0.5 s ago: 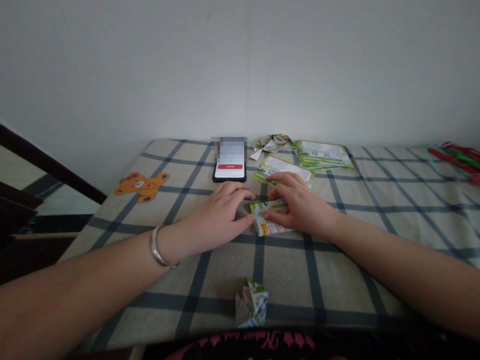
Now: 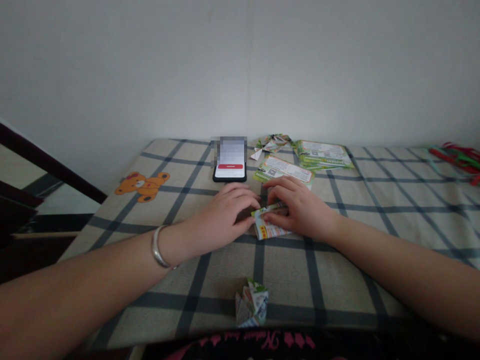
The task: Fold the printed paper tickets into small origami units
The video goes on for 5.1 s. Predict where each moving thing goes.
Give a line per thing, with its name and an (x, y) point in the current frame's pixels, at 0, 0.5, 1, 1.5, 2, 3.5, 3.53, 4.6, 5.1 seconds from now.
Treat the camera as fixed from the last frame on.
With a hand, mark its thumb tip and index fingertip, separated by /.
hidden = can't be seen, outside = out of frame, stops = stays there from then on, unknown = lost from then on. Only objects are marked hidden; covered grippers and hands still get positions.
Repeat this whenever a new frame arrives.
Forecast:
printed paper ticket with orange text: (270, 221) (269, 220) (266, 215) (262, 206) stops
left hand: (254, 218)/(260, 211) (257, 214)/(262, 200) (250, 206)/(255, 195) (241, 198)/(246, 187) (239, 193)/(245, 189) (242, 198)/(245, 196) (242, 198)/(245, 197) (241, 200)/(243, 197) (241, 201)/(247, 203)
right hand: (265, 217)/(269, 207) (264, 215)/(266, 205) (265, 212)/(262, 195) (275, 204)/(273, 188) (277, 204)/(280, 190) (278, 197)/(278, 197) (278, 197)/(278, 197) (274, 201)/(276, 198) (273, 202)/(271, 203)

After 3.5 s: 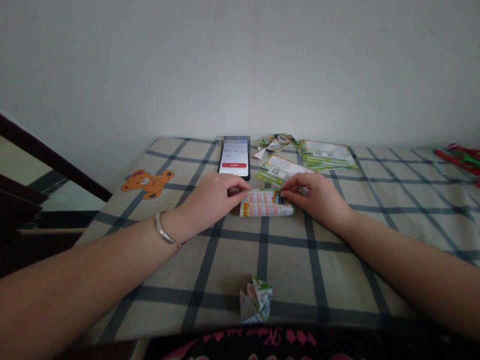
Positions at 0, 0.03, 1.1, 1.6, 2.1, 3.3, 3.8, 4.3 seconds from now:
left hand: (247, 194)/(250, 193) (247, 194)/(250, 193) (246, 196)/(248, 194) (246, 197)/(252, 199) (242, 207)/(252, 208) (239, 229)/(261, 216) (238, 227)/(259, 221) (240, 227)/(258, 227)
right hand: (283, 193)/(282, 193) (283, 194)/(283, 194) (278, 197)/(280, 195) (278, 198)/(276, 199) (278, 201)/(274, 202) (278, 212)/(271, 213) (283, 220)/(270, 223) (280, 224)/(264, 225)

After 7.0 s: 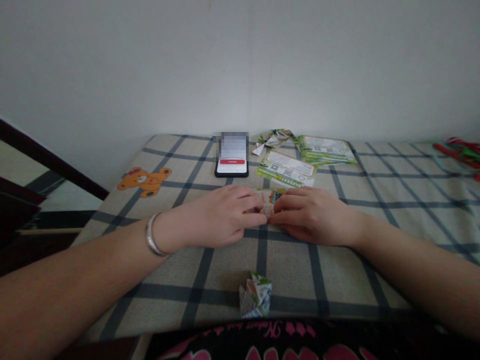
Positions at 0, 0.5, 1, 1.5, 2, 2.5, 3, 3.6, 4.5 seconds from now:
left hand: (245, 227)/(260, 223) (242, 221)/(257, 222) (237, 218)/(233, 224) (229, 217)/(227, 225) (231, 217)/(235, 226) (236, 215)/(235, 224) (250, 221)/(250, 210) (247, 212)/(247, 211) (246, 205)/(251, 207)
right hand: (283, 226)/(268, 222) (281, 224)/(269, 226) (281, 225)/(271, 227) (282, 225)/(272, 228) (289, 224)/(279, 229) (301, 220)/(291, 226) (293, 222)/(281, 215) (291, 213)/(279, 209) (287, 224)/(272, 225)

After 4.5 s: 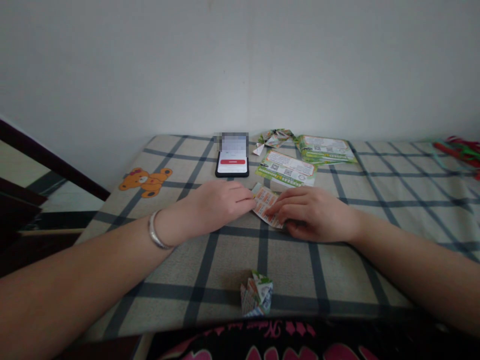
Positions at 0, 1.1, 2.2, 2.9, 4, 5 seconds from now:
left hand: (246, 205)/(251, 207) (252, 207)/(257, 205) (261, 206)/(264, 197) (256, 201)/(259, 199) (255, 202)/(251, 198) (253, 203)/(250, 201)
right hand: (288, 223)/(272, 224) (297, 233)/(280, 225) (274, 205)/(277, 203) (278, 203)/(275, 197) (274, 203)/(279, 197) (273, 205)/(276, 204)

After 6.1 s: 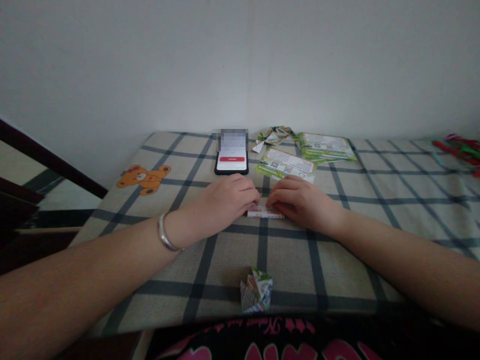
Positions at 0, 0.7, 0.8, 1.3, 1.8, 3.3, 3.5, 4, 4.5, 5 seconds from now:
left hand: (255, 203)/(254, 205) (238, 224)/(250, 220) (237, 223)/(251, 221) (235, 226)/(254, 220) (240, 226)/(250, 225) (234, 219)/(245, 225) (234, 218)/(246, 225) (238, 217)/(246, 223) (250, 216)/(252, 214) (253, 214)/(259, 199)
right hand: (273, 204)/(268, 209) (271, 217)/(270, 215) (270, 218)/(270, 216) (273, 223)/(262, 220) (272, 224)/(261, 221) (291, 226)/(283, 229) (293, 224)/(285, 228) (294, 225)/(288, 230) (287, 216)/(280, 221) (278, 219)/(277, 207)

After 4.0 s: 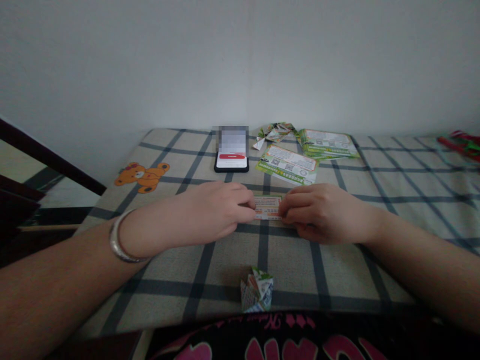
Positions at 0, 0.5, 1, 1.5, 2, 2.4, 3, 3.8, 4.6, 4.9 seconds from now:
printed paper ticket with orange text: (266, 208) (266, 207) (265, 207) (265, 204) (269, 197) (271, 195) (263, 195) (263, 199) (265, 197) (267, 199)
left hand: (238, 216)/(247, 223) (250, 216)/(253, 213) (254, 213)/(260, 198) (255, 212)/(262, 196) (255, 203)/(266, 198) (257, 208)/(271, 203) (252, 205)/(263, 195) (247, 203)/(264, 188) (254, 202)/(261, 203) (256, 205)/(263, 207)
right hand: (296, 225)/(290, 229) (289, 216)/(281, 220) (279, 218)/(279, 206) (276, 214)/(269, 188) (289, 192)/(281, 193) (288, 192)/(279, 191) (284, 206)/(275, 203) (276, 222)/(267, 220) (279, 220)/(272, 221) (279, 213)/(276, 214)

